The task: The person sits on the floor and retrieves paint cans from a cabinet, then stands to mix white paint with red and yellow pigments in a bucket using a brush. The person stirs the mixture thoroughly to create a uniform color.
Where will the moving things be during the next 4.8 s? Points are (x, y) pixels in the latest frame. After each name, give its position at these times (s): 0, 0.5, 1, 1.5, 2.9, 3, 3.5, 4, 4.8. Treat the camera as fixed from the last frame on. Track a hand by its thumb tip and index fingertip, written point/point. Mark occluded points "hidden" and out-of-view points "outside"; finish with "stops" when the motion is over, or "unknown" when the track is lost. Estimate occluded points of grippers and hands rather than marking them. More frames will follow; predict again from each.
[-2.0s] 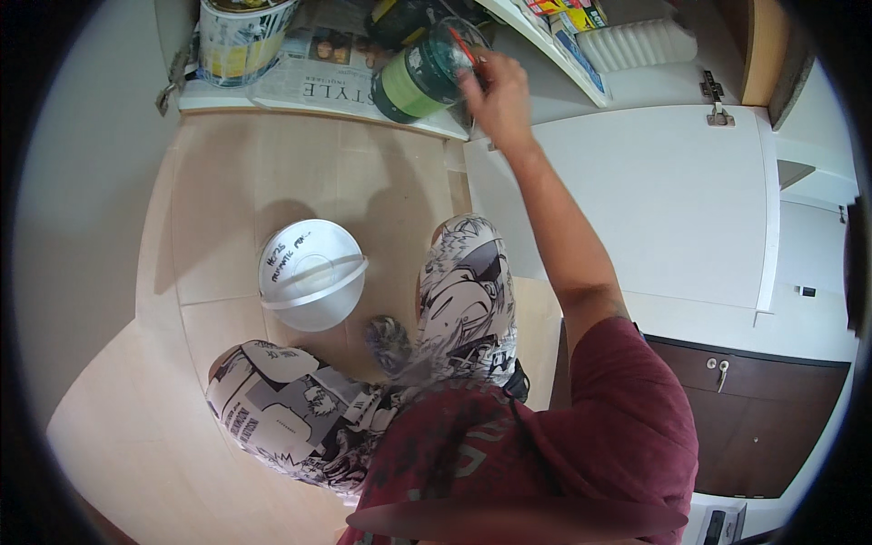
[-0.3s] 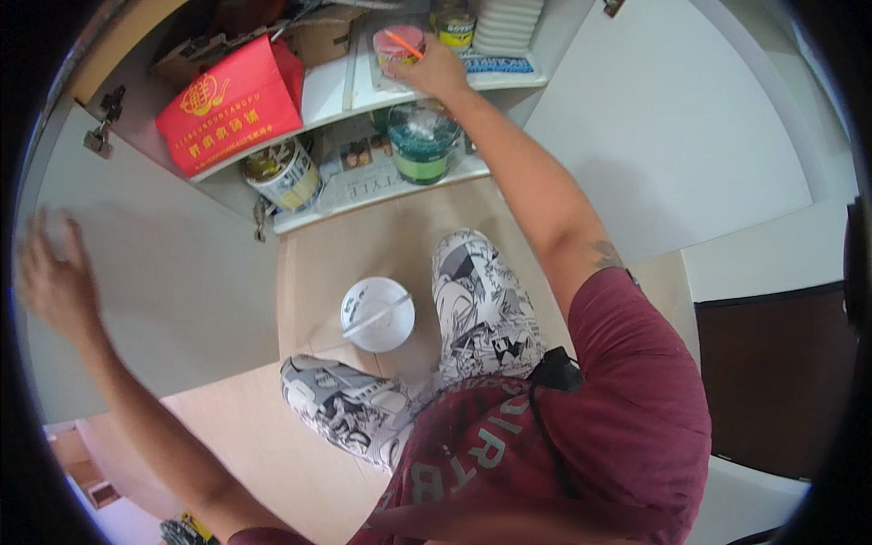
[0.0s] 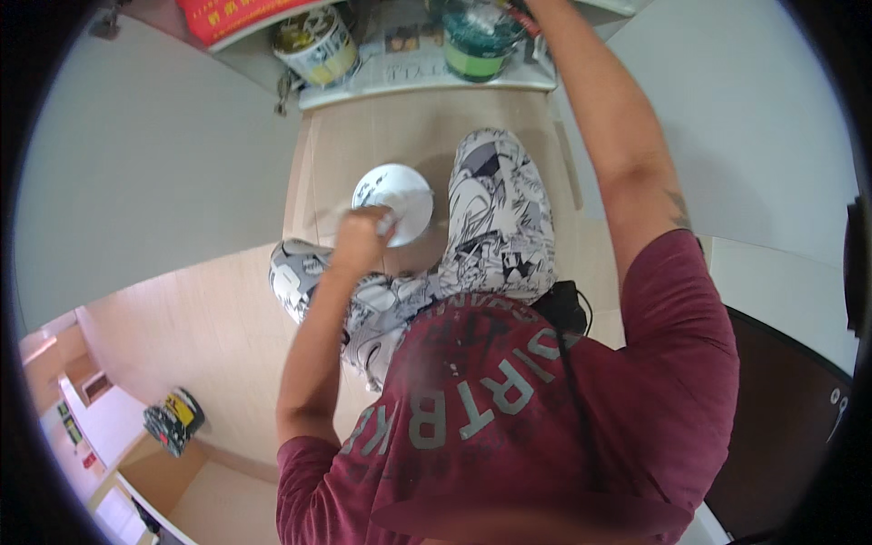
left hand: (386, 222)/(381, 209) (415, 252)/(407, 240) (397, 205)/(388, 196) (388, 202)/(355, 178) (409, 233)/(399, 223) (402, 234)/(393, 223) (399, 199)/(392, 187) (403, 188)/(394, 168) (411, 200)/(401, 205)

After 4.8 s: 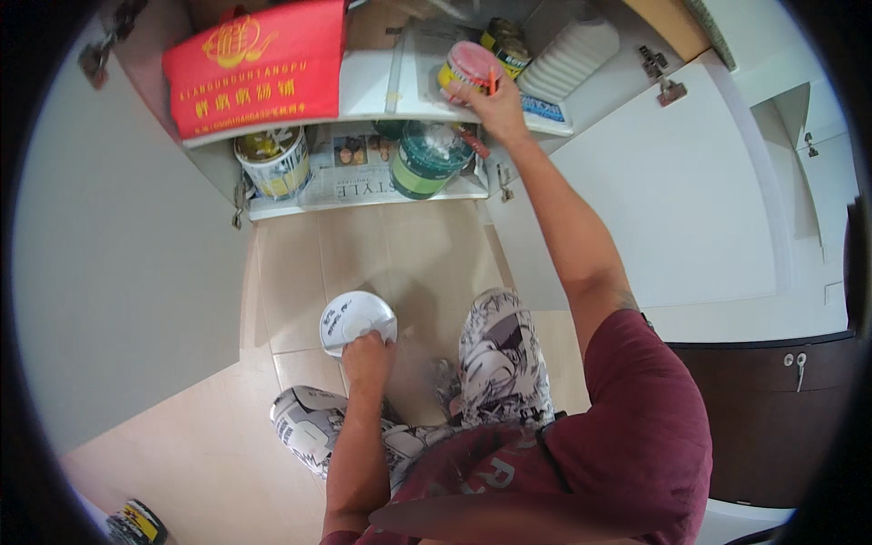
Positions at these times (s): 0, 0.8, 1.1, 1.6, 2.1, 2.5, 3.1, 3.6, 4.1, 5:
green paint bucket with white handle: (358, 324) (324, 426) (285, 535) outside hidden hidden hidden hidden hidden hidden
white bucket lid: (358, 324) (312, 441) outside outside hidden hidden hidden hidden hidden hidden
small tub of red paint: (465, 72) (153, 339) hidden hidden hidden hidden hidden hidden hidden hidden
pink-red tub lid: (473, 60) (195, 307) hidden hidden hidden hidden hidden hidden hidden hidden
left hand: (389, 340)/(376, 344) (337, 433)/(341, 437) (271, 529)/(289, 530) outside unknown
right hand: (448, 87)/(462, 62) (241, 394)/(201, 282) unknown

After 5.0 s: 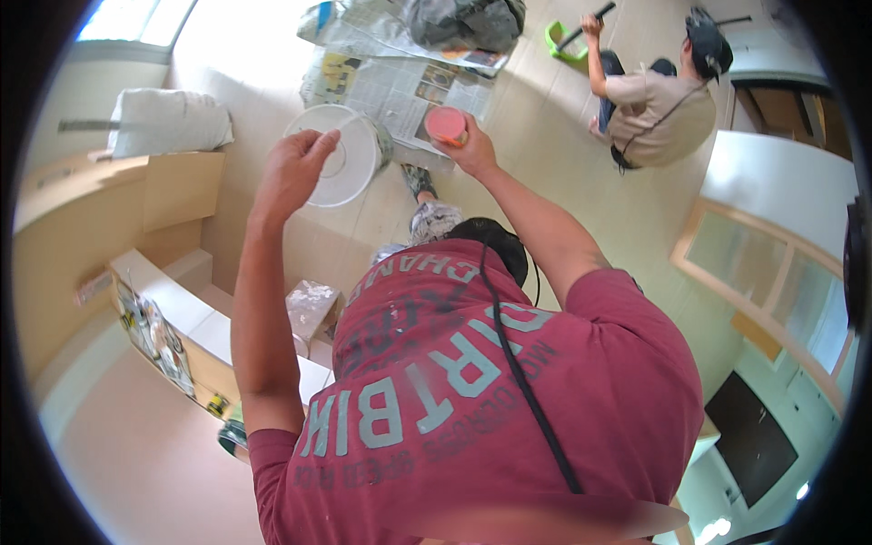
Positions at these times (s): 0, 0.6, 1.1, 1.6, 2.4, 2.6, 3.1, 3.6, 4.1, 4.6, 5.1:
green paint bucket with white handle: (343, 151) (356, 88) (359, 100) stops
white bucket lid: (331, 154) (353, 76) (347, 87) stops
pink-red tub lid: (446, 124) (443, 119) (439, 116) (465, 101) (472, 100) (472, 100) hidden hidden hidden hidden hidden
orange pencil: (454, 142) (458, 154) (433, 124) (488, 91) (342, 116) (309, 127) (241, 154) (124, 305) (118, 326) (113, 338) (116, 348)
small yellow-labelled tin with gold lid: hidden hidden hidden hidden hidden hidden (127, 322) (127, 322) (125, 327) (123, 340) (127, 348)
left hand: (335, 134)/(327, 154) (351, 67)/(350, 82) (335, 115)/(317, 98) (338, 134)/(329, 115) (329, 258)/(346, 268) (301, 266)/(311, 268) (228, 376)/(239, 385) (212, 379)/(219, 384) (196, 363)/(200, 366) (182, 363)/(185, 367) (196, 365)/(201, 368)
right hand: (433, 144)/(454, 113) (446, 150)/(470, 117) (435, 129)/(448, 109) (475, 91)/(473, 111) (526, 146)/(531, 161) (476, 117)/(488, 132) (241, 167)/(255, 159) (129, 310)/(122, 302) (124, 327)/(125, 320) (120, 341)/(124, 335) (123, 350)/(128, 345)

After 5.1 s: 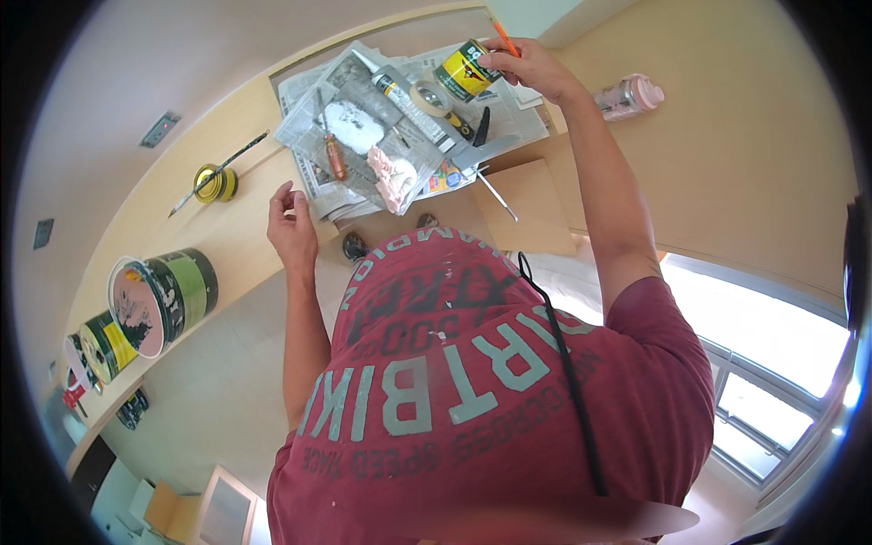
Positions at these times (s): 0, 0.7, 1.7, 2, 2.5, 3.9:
orange pencil: (504, 37) (284, 220) (311, 196) (274, 178) (271, 331) (321, 413)
small yellow-labelled tin with gold lid: (469, 71) (281, 215) (278, 214) (271, 206) (286, 363) (357, 490)
small yellow-labelled tin with gold lid: (215, 183) (215, 183) (234, 244) (308, 365) (406, 431) (362, 453)
long thin paintbrush: (218, 173) (218, 173) (250, 198) (230, 207) hidden (305, 429)
left hand: (299, 194)/(291, 184) (247, 199)/(218, 205) (256, 237)/(225, 238) (327, 339)/(302, 362) (404, 407)/(405, 431) (371, 439)/(355, 449)
right hand: (478, 61)/(473, 53) (296, 229)/(277, 188) (293, 214)/(277, 178) (286, 209)/(257, 180) (301, 352)/(265, 344) (325, 417)/(318, 409)

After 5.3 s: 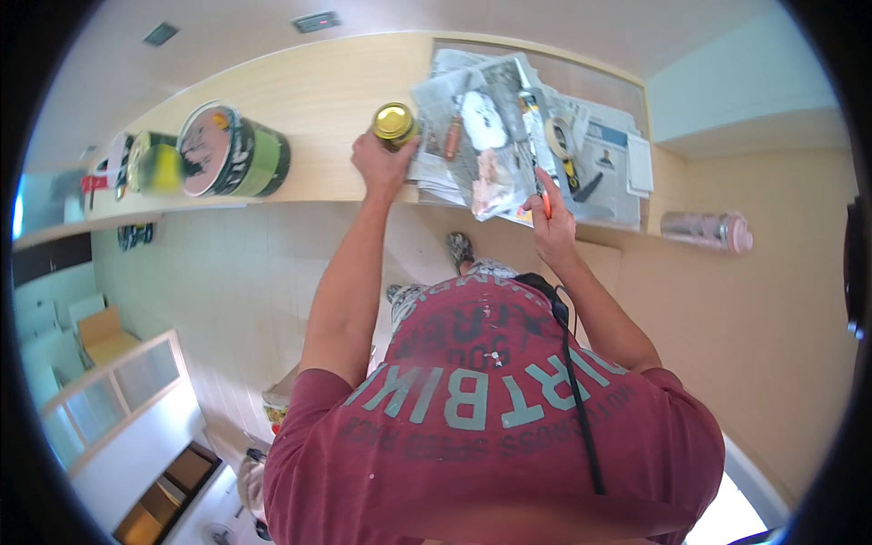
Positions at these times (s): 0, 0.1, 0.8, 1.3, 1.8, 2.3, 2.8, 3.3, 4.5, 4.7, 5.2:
orange pencil: (546, 204) (539, 198) (407, 188) (383, 95) (394, 97) (401, 103) (399, 100) (399, 96) hidden hidden hidden
long thin paintbrush: (535, 166) (524, 155) (373, 151) (373, 62) (384, 60) (382, 60) (392, 71) (403, 69) (210, 332) (210, 331) (227, 373)
left hand: (417, 141)/(390, 128) (419, 140)/(389, 124) (162, 341)/(153, 328) outside/(180, 536) outside outside (310, 417)/(313, 410) (361, 389)/(366, 386) (306, 430)/(296, 454) (313, 431)/(310, 461) (314, 452)/(316, 468)
right hand: (535, 195)/(533, 178) (527, 192)/(520, 176) (407, 192)/(389, 186) (391, 96)/(382, 84) (393, 102)/(393, 76) (393, 118)/(402, 73) (400, 110)/(408, 102) (402, 107)/(416, 94) (213, 341)/(216, 334) (213, 340)/(214, 334) (237, 384)/(237, 383)

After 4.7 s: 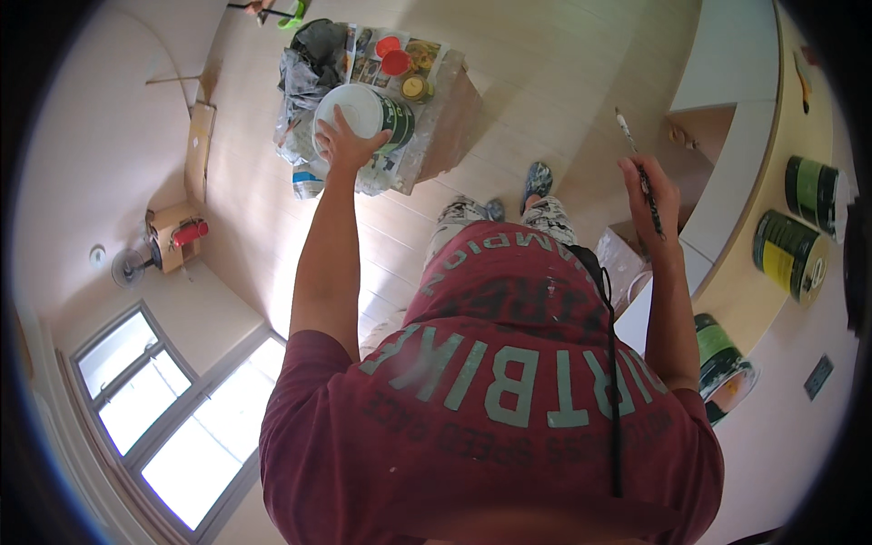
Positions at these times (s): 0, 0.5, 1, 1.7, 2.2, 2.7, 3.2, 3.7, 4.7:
green paint bucket with white handle: (377, 121) (353, 126) (350, 128) (325, 122) stops
white bucket lid: (347, 120) (347, 121) (344, 121) (340, 130) (405, 128) (317, 126) (272, 133) (275, 132) (290, 168)
long thin paintbrush: (640, 173) (558, 116) (414, 98) (454, 125) (497, 158) (416, 131) (427, 89) (422, 64) (378, 99)
left hand: (390, 135)/(334, 107) (351, 123)/(322, 112) (343, 126)/(344, 127) (342, 154)/(335, 139) (355, 148)/(350, 122) (319, 118)/(349, 118) (247, 150)/(265, 140) (247, 154)/(267, 144) (270, 197)/(283, 185)
right hand: (627, 164)/(630, 164) (529, 113)/(528, 106) (387, 123)/(402, 91) (423, 109)/(444, 106) (473, 142)/(498, 127) (395, 119)/(408, 93) (426, 69)/(429, 67) (408, 59)/(416, 58) (367, 110)/(367, 103)

